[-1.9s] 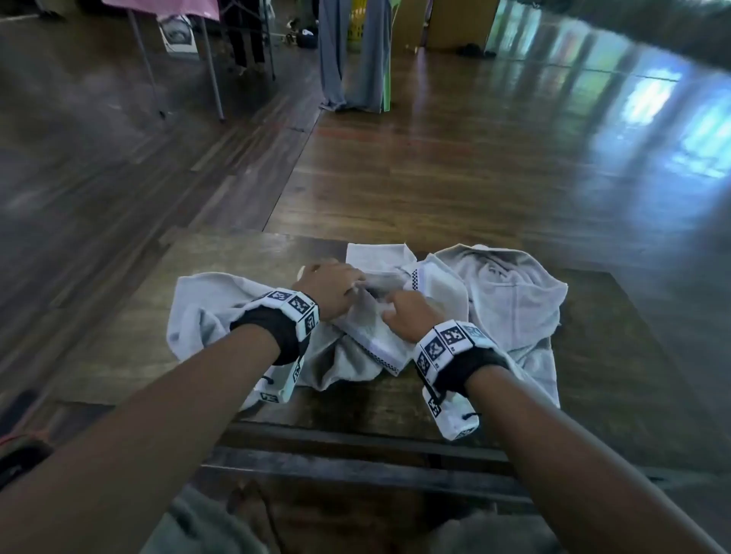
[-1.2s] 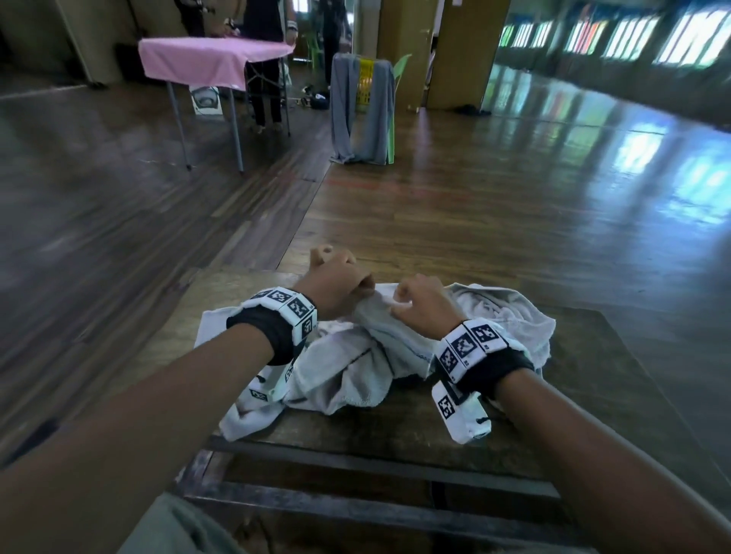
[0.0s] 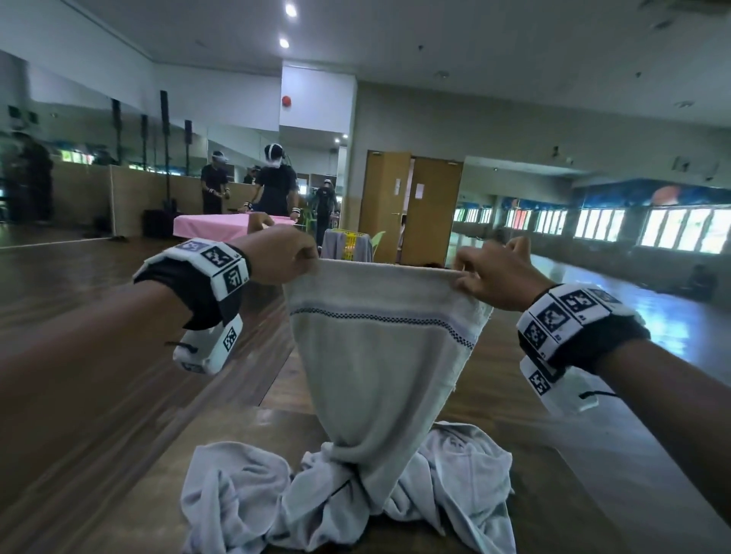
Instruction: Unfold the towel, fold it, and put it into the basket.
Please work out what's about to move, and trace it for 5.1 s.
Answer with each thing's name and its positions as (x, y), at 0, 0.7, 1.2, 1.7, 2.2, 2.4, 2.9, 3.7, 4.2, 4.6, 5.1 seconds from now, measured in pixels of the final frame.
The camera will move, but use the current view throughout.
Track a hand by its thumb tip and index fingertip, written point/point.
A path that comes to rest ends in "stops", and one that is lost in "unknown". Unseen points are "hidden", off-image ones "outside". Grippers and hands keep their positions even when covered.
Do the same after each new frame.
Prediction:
white towel with checkered stripe: (379, 377) (386, 324) (385, 385) (385, 300) (365, 399) (350, 504) outside outside outside outside outside
left hand: (314, 258)/(312, 264) (287, 77)/(273, 80) (297, 215)/(296, 223) (291, 133)/(291, 136) (279, 255)/(277, 255) (271, 384)/(266, 388) (269, 499)/(258, 510) (295, 475)/(294, 472) (299, 482)/(300, 481) (306, 480)/(307, 478) (296, 472)/(298, 470)
right hand: (450, 274)/(454, 271) (554, 91)/(555, 90) (497, 227)/(496, 228) (525, 142)/(524, 140) (486, 272)/(485, 271) (467, 407)/(463, 407) (433, 552)/(429, 553) (411, 539)/(410, 538) (424, 530)/(419, 529) (426, 535)/(421, 533) (447, 523)/(443, 523)

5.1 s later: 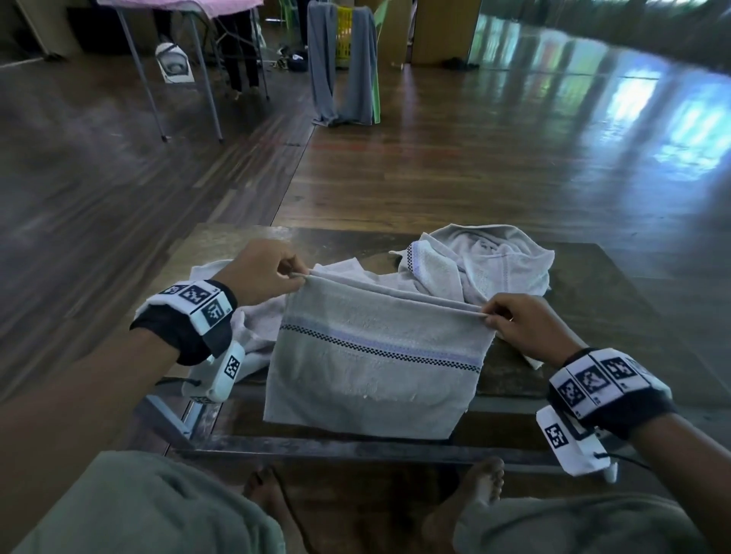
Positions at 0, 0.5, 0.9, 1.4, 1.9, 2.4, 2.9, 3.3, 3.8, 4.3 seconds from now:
white towel with checkered stripe: (377, 356) (393, 355) (406, 201) (389, 326) (384, 321) (382, 317) (382, 309) (388, 328) (397, 225) (385, 324)
left hand: (302, 280)/(303, 278) (267, 272)/(272, 254) (252, 83)/(260, 81) (279, 352)/(275, 348) (301, 278)/(301, 276) (314, 277)/(310, 275) (304, 268)/(307, 264) (270, 303)/(273, 299) (277, 213)/(278, 206) (296, 364)/(293, 363)
right hand: (486, 319)/(481, 320) (537, 284)/(527, 283) (598, 96)/(591, 93) (518, 357)/(518, 360) (475, 297)/(472, 293) (460, 288)/(457, 286) (472, 285)/(469, 283) (504, 318)/(505, 320) (528, 225)/(522, 216) (487, 381)/(478, 370)

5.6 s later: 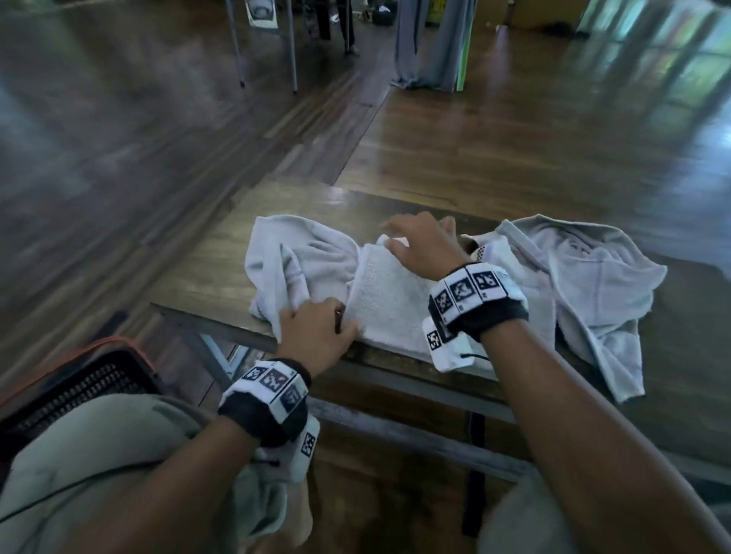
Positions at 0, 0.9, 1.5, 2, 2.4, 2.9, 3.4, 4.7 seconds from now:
white towel with checkered stripe: (420, 308) (460, 326) (457, 332) (464, 344) (481, 334) (481, 294) (474, 344) (452, 350)
left hand: (358, 316)/(342, 312) (431, 325)/(428, 306) (482, 404)/(484, 394) (481, 340)/(476, 327) (510, 304)/(501, 289) (492, 257)/(488, 249) (457, 287)/(431, 282) (418, 290)/(418, 292)
right hand: (389, 236)/(381, 230) (483, 252)/(477, 249) (517, 321)/(517, 318) (505, 338)/(537, 343) (535, 299)/(539, 291) (519, 331)/(522, 313) (525, 299)/(526, 285) (488, 310)/(490, 301)

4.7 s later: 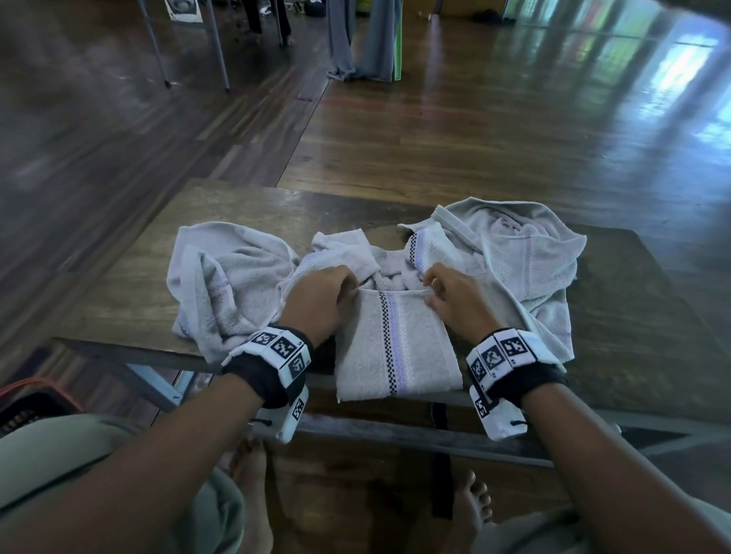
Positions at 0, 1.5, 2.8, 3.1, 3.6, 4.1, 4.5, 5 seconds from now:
white towel with checkered stripe: (394, 343) (393, 347) (180, 287) outside outside outside (47, 495) (52, 495)
left hand: (353, 286)/(354, 288) (354, 335)/(334, 337) (1, 221)/(48, 233) outside outside outside outside (29, 506)/outside
right hand: (426, 297)/(426, 289) (423, 334)/(443, 350) (320, 221)/(322, 248) outside outside (13, 483)/(24, 485) (64, 457)/(72, 453) (61, 476)/(52, 454)

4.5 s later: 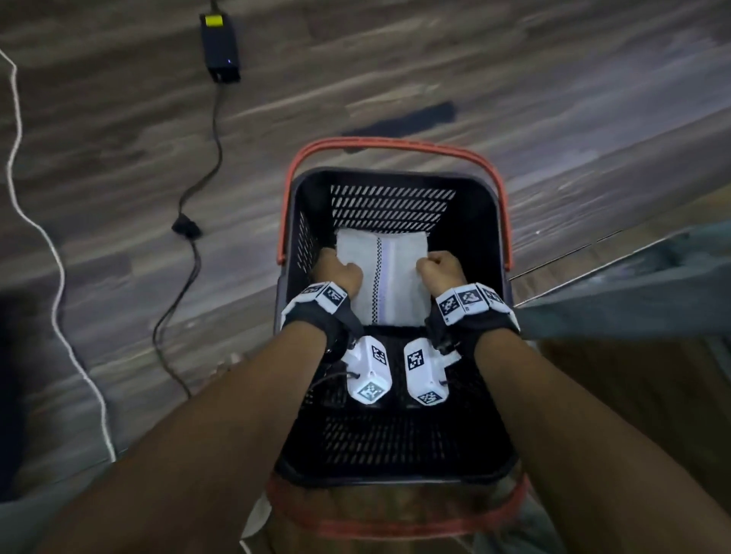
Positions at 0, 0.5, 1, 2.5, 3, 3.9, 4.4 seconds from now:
left hand: (348, 266)/(340, 258) (366, 269)/(358, 232) (370, 278)/(358, 242) unknown
right hand: (422, 263)/(421, 259) (400, 272)/(407, 240) (395, 275)/(408, 245) unknown

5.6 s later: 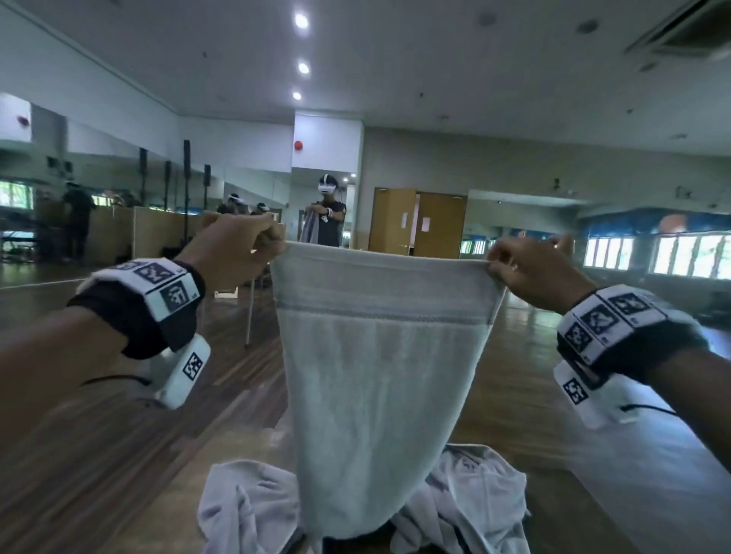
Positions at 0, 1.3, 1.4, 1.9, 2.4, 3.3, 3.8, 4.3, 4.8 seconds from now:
white towel with checkered stripe: (377, 394) (382, 418) (378, 436) (372, 524) (374, 538) (372, 521) (372, 527) (370, 527) (373, 519)
left hand: (283, 244)/(280, 246) (307, 275)/(308, 277) (308, 294)/(309, 296) (296, 505)/(292, 512) outside (295, 534)/(285, 544) (284, 549)/outside outside outside
right hand: (486, 260)/(486, 261) (464, 282)/(465, 284) (462, 303)/(459, 304) (464, 506)/(457, 508) outside outside outside outside outside

